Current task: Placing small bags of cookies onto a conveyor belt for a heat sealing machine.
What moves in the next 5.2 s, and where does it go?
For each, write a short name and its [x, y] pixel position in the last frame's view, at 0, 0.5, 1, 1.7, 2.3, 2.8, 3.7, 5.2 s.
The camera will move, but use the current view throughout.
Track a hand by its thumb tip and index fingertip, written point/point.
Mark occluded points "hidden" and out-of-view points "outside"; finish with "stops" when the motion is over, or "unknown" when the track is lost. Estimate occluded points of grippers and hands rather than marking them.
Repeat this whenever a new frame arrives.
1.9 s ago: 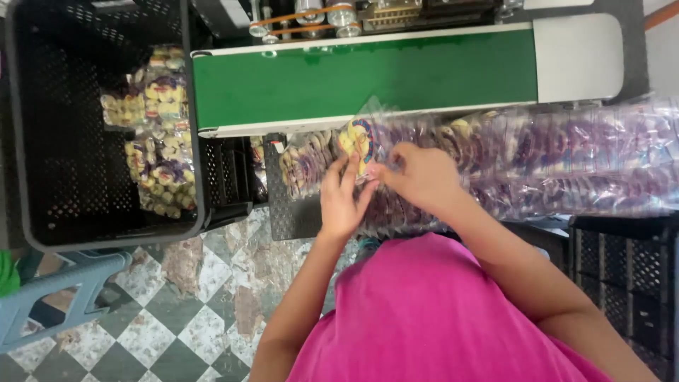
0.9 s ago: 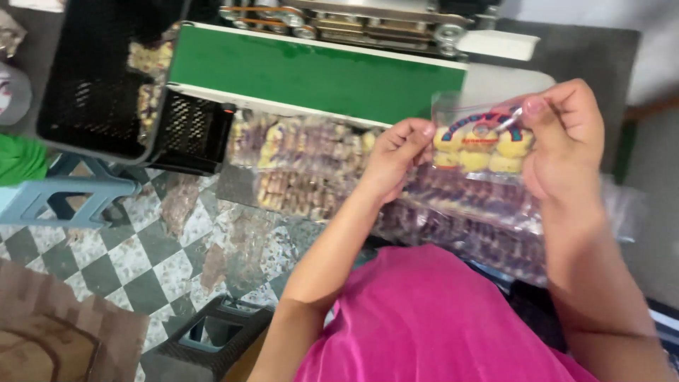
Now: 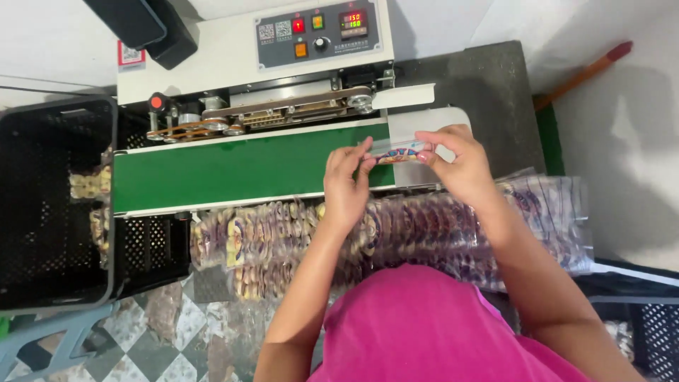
small clear bag of cookies: [398, 153] [410, 121] [382, 122] [227, 156] stops
small clear bag of cookies: hidden hidden hidden [330, 275] [399, 210] [403, 158] [387, 124] [301, 148]
left hand: [373, 159]/[372, 142] [376, 113]/[365, 118] [210, 284]/[208, 265] [329, 261]/[328, 260] [365, 185]/[348, 200] [372, 155]/[371, 144] [280, 206]/[286, 193] [267, 270]/[256, 266]
right hand: [416, 155]/[419, 137] [437, 89]/[437, 94] [414, 88]/[420, 95] [339, 276]/[325, 240] [417, 174]/[418, 178] [431, 146]/[418, 139] [417, 91]/[420, 94] [323, 260]/[319, 254]

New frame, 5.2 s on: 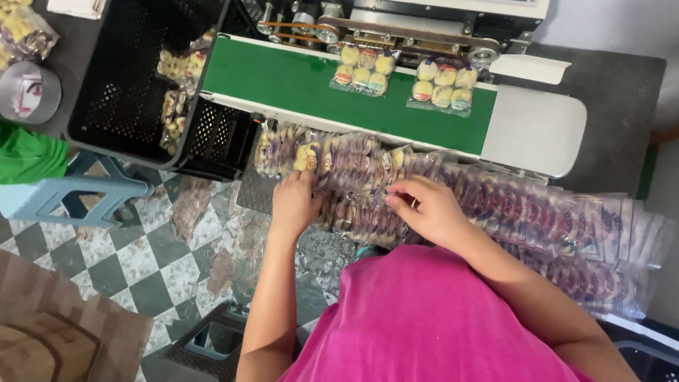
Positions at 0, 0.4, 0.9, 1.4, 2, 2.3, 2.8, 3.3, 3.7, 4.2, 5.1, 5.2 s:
small clear bag of cookies: hidden [380, 202] [444, 166] [475, 135] [498, 112] [480, 98] [380, 76] stops
small clear bag of cookies: hidden hidden hidden hidden hidden hidden hidden [423, 158] [468, 169] [491, 151] [530, 97] [526, 93]
left hand: [319, 194]/[311, 186] [374, 182]/[376, 181] [437, 138]/[429, 150] [477, 116]/[482, 102] [490, 75]/[472, 77] [401, 109]/[409, 100] [328, 175]/[322, 176] [413, 174]/[392, 159] [449, 138]/[438, 148] [463, 124]/[446, 132] [497, 73]/[477, 77] [488, 75]/[470, 76]
right hand: [390, 196]/[387, 190] [367, 219]/[378, 179] [493, 139]/[494, 142] [526, 129]/[541, 108] [563, 76]/[560, 81] [535, 63]/[537, 68] [499, 90]/[498, 91] [411, 171]/[420, 149] [466, 146]/[475, 140] [492, 138]/[500, 137] [563, 76]/[563, 80] [560, 73]/[559, 76]

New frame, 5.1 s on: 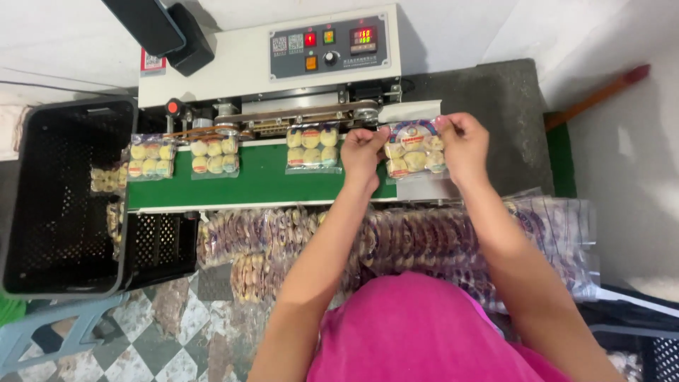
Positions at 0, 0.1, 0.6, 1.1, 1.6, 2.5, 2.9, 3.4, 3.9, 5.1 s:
small clear bag of cookies: [414, 150] [414, 142] [385, 141] [189, 156] stops
small clear bag of cookies: hidden hidden hidden hidden [296, 311] [386, 206] [419, 150] [376, 135] [262, 150] [262, 150]
left hand: [386, 129]/[371, 136] [383, 129]/[369, 133] [269, 265]/[263, 240] [280, 270]/[275, 266] [337, 266]/[331, 262] [365, 187]/[364, 174] [392, 125]/[377, 130] [272, 263]/[266, 242] [280, 261]/[278, 259] [355, 182]/[356, 166]
right hand: [440, 118]/[441, 121] [440, 113]/[440, 116] [414, 113]/[419, 114] [371, 209]/[368, 210] [342, 261]/[340, 242] [415, 180]/[419, 171] [444, 115]/[444, 118] [417, 98]/[420, 93] [371, 179]/[367, 176] [414, 168]/[413, 155]

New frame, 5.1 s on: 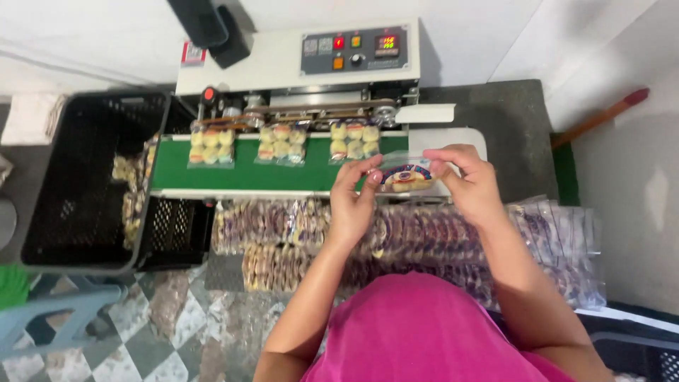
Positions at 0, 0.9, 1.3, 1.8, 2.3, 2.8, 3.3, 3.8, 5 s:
small clear bag of cookies: [407, 176] [412, 126] [370, 129] stops
small clear bag of cookies: hidden hidden hidden [359, 253] [401, 226] [415, 171] [435, 142] [402, 135] [353, 126]
left hand: [377, 173]/[379, 158] [356, 160]/[353, 147] [310, 248]/[309, 243] [347, 237]/[348, 236] [368, 201]/[373, 206] [385, 166]/[392, 154] [409, 121]/[401, 120] [318, 197]/[325, 182] [351, 207]/[352, 208]
right hand: [432, 164]/[431, 152] [430, 109]/[436, 112] [434, 127]/[433, 127] [354, 268]/[354, 234] [405, 209]/[410, 203] [444, 167]/[440, 157] [461, 113]/[460, 117] [432, 110]/[433, 110] [377, 213]/[386, 204]

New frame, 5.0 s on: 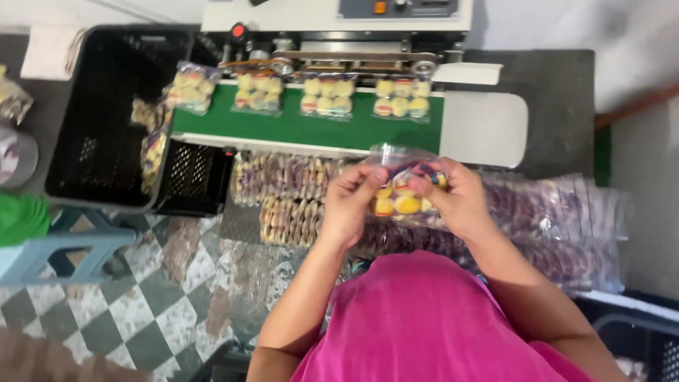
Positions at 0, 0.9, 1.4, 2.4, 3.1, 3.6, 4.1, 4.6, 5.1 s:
small clear bag of cookies: [405, 189] [461, 112] [441, 104] [377, 97] stops
small clear bag of cookies: hidden hidden hidden [364, 224] [346, 218] [411, 147] [488, 98] [441, 85] [382, 82]
left hand: [382, 170]/[382, 172] [440, 95]/[432, 96] [373, 129]/[381, 116] [363, 192]/[361, 191] [325, 191]/[327, 196] [401, 139]/[402, 120] [455, 79]/[439, 83] [338, 168]/[342, 156] [355, 190]/[354, 171]
right hand: [408, 179]/[418, 171] [500, 94]/[505, 95] [468, 73]/[473, 77] [369, 228]/[372, 187] [380, 159]/[386, 162] [451, 145]/[453, 124] [515, 71]/[516, 75] [471, 62]/[477, 65] [401, 146]/[405, 151]

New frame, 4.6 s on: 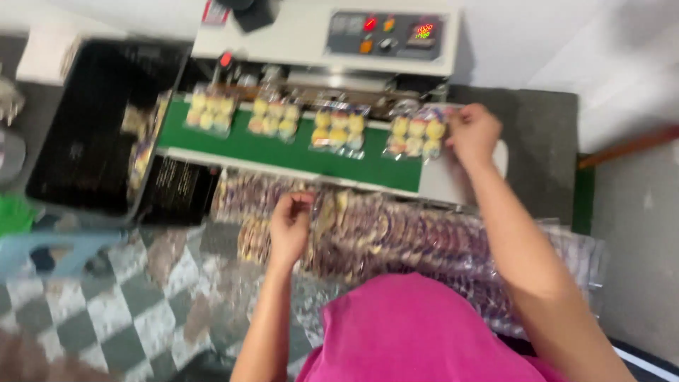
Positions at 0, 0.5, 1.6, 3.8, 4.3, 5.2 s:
small clear bag of cookies: [417, 135] [350, 142] stops
small clear bag of cookies: hidden hidden [390, 211] [357, 117] stops
small clear bag of cookies: hidden hidden hidden hidden [405, 221] [455, 155]
left hand: [311, 208]/[315, 198] [328, 229]/[328, 211] [361, 192]/[349, 193] [365, 225]/[363, 228] [379, 194]/[384, 193] [431, 142]/[430, 140]
right hand: [450, 112]/[456, 115] [372, 196]/[376, 200] [420, 180]/[435, 181] [376, 250]/[377, 217] [432, 209]/[425, 205] [483, 164]/[484, 157]

